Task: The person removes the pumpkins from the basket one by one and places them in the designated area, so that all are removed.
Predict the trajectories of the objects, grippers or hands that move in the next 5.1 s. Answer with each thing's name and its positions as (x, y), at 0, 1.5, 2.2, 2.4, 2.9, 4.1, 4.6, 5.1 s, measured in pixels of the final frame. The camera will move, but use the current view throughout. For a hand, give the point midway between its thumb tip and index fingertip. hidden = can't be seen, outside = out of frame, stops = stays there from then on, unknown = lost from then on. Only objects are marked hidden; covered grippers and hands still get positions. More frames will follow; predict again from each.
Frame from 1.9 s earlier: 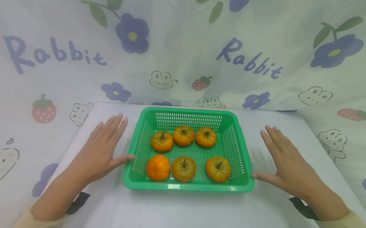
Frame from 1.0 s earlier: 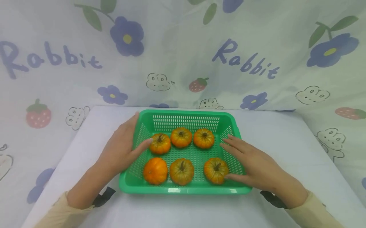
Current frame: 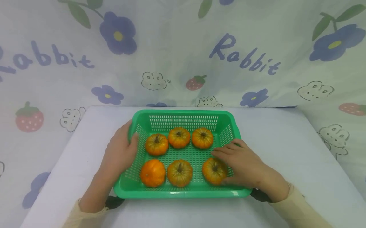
small orange pumpkin: (215, 171) (210, 167) (209, 164) (208, 163) (208, 161) (213, 155) (214, 154) (218, 154)
right hand: (214, 169) (211, 169) (209, 164) (209, 164) (209, 162) (213, 155) (215, 155) (217, 155)

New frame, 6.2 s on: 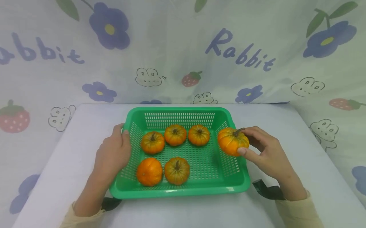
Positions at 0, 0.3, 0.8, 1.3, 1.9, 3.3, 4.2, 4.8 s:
small orange pumpkin: (233, 141) (236, 137) (244, 131) (248, 126) (247, 127) (240, 133) stops
right hand: (235, 143) (239, 139) (245, 132) (251, 126) (250, 127) (239, 134) (241, 135) (250, 127)

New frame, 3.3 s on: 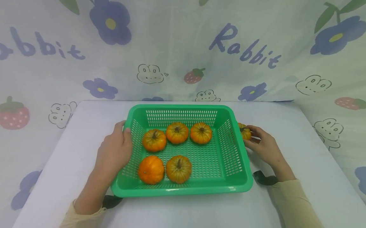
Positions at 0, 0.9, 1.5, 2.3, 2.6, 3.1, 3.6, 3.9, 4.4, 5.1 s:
right hand: (243, 133) (244, 134) (253, 126) (234, 131) (222, 132) (201, 128) (198, 129) (197, 132) (198, 137) (196, 138)

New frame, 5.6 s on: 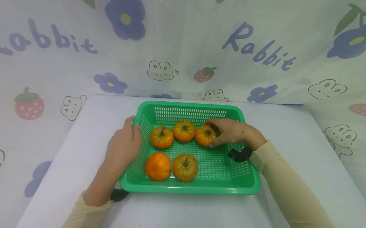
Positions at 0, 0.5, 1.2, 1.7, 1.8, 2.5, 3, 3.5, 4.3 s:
small orange pumpkin: (206, 136) (206, 135) (206, 135) (206, 135) (206, 135) (206, 134) (205, 132) (205, 129) (207, 122)
right hand: (204, 135) (204, 135) (204, 135) (203, 135) (204, 135) (204, 134) (203, 131) (203, 129) (206, 120)

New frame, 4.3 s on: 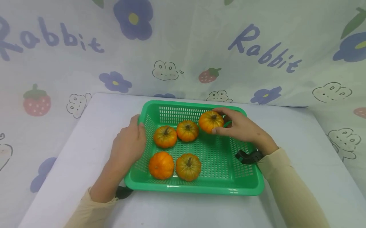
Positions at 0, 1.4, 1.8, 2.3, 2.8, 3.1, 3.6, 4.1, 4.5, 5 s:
small orange pumpkin: (211, 122) (272, 127) (282, 130) (278, 132) (274, 133) (273, 134) (272, 134) stops
right hand: (210, 120) (274, 126) (285, 130) (282, 131) (278, 132) (277, 133) (276, 134) (274, 134) stops

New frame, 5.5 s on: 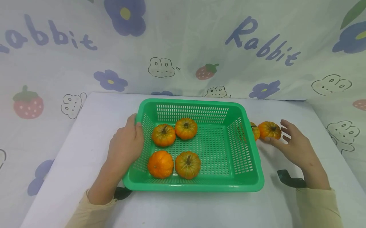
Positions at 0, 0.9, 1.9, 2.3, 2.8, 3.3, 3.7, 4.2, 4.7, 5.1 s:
right hand: (273, 129) (251, 138) (218, 161) (209, 166) (208, 167) (223, 168) (220, 163) (200, 160) (190, 161) (188, 163)

